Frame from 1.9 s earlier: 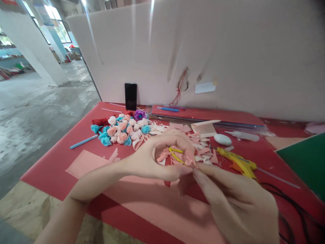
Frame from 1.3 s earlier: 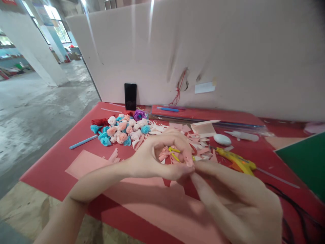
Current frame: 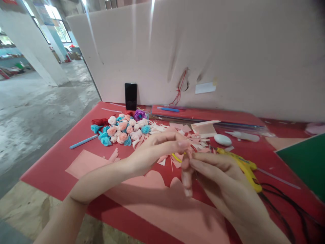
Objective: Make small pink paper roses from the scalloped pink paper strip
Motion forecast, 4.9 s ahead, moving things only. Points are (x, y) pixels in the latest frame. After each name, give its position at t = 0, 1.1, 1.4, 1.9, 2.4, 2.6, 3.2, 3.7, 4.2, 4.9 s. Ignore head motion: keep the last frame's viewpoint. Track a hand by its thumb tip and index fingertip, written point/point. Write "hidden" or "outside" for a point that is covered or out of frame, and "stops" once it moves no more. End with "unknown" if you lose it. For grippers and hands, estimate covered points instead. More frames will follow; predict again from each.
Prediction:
small rolled pink paper rosebud: (190, 153) (192, 162) (191, 161) (191, 163) (191, 164) (192, 163) (193, 159) (194, 155) stops
left hand: (195, 141)/(188, 158) (193, 165)/(193, 170) (191, 168)/(189, 172) (191, 165)/(192, 169) (192, 160)/(187, 167) (193, 165)/(190, 170) (200, 170)/(196, 164) (196, 153)/(199, 163) (193, 149)/(195, 158) (197, 153)/(190, 155)
right hand: (184, 157)/(185, 172) (193, 165)/(192, 180) (191, 163)/(198, 187) (191, 164)/(194, 189) (193, 166)/(191, 189) (191, 165)/(192, 183) (191, 161)/(194, 188) (187, 163)/(180, 182) (184, 159)/(182, 187) (188, 157)/(184, 178)

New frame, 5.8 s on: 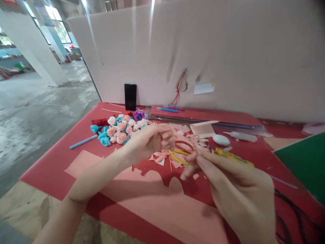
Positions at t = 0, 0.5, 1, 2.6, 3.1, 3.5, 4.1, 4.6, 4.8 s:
small rolled pink paper rosebud: (196, 149) (198, 145) (198, 145) (223, 139) (216, 138) (211, 136) (206, 134) (191, 141) (194, 147)
left hand: (173, 125)/(159, 139) (139, 193)/(149, 189) (129, 184)/(140, 179) (132, 172)/(137, 173) (135, 173)/(139, 171) (134, 172)/(137, 173) (134, 166)/(134, 168) (134, 166)/(136, 170) (139, 173)/(136, 178)
right hand: (197, 156)/(191, 173) (200, 152)/(194, 151) (199, 153)/(192, 156) (215, 150)/(210, 150) unknown

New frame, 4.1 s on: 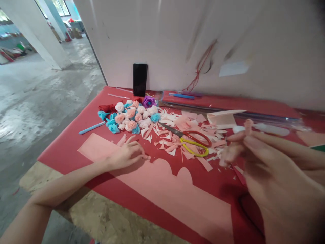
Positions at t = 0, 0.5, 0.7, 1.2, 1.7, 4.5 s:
small rolled pink paper rosebud: (248, 127) (226, 135) (234, 144) (239, 136) (235, 131) (271, 119)
left hand: (144, 155)/(143, 157) (144, 155)/(146, 159) (151, 163)/(146, 167) (193, 126)/(188, 128) (217, 124)/(206, 128) (239, 158)/(228, 172)
right hand: (237, 138)/(241, 134) (219, 143)/(208, 147) (224, 149)/(213, 155) (233, 145)/(221, 160) (220, 136)/(213, 132) (246, 130)/(241, 129)

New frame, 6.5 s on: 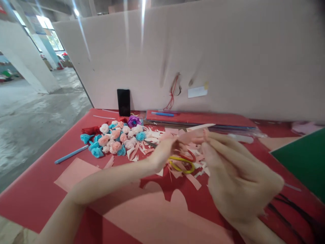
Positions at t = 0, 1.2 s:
small rolled pink paper rosebud: (206, 134) (233, 118)
pink paper offcut with petal-shaped tab: (190, 138) (213, 127)
left hand: (174, 137)/(187, 145) (166, 136)/(164, 134)
right hand: (202, 145)/(194, 144) (230, 129)/(218, 129)

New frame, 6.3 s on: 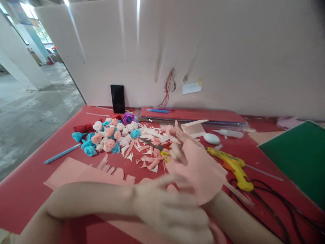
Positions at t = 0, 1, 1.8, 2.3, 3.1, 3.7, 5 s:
small rolled pink paper rosebud: (176, 125) (212, 112) (196, 114) (193, 116) (193, 116) (186, 118) (175, 131)
pink paper offcut with petal-shaped tab: (202, 169) (199, 163) (186, 147) (177, 140) (179, 147) (173, 140) hidden
left hand: (197, 205)/(204, 203) (175, 157)/(177, 161) (165, 142)/(161, 145) (164, 143)/(171, 142) (166, 147)/(169, 151) (160, 138)/(158, 139) (172, 158)/(172, 163)
right hand: (171, 128)/(170, 134) (205, 118)/(197, 120) (192, 120)/(188, 126) (190, 121)/(187, 123) (193, 124)/(181, 124) (185, 126)/(179, 129) (177, 136)/(172, 140)

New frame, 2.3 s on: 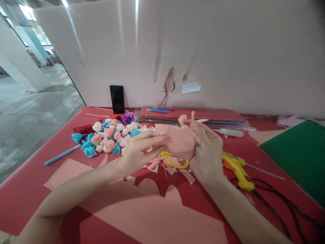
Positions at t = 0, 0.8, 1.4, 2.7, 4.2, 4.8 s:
small rolled pink paper rosebud: (193, 115) (193, 115) (186, 118) (174, 130) (184, 126) (190, 122)
pink paper offcut with petal-shaped tab: (177, 140) (179, 146) (173, 139) hidden (173, 159) (173, 155)
left hand: (163, 143)/(171, 142) (166, 147)/(168, 151) (160, 138)/(158, 139) (172, 158)/(172, 163) (170, 150)/(179, 155) (158, 130)/(142, 155)
right hand: (190, 121)/(186, 123) (193, 124)/(181, 124) (184, 126)/(178, 129) (177, 136)/(171, 140) (185, 133)/(178, 134) (189, 130)/(180, 132)

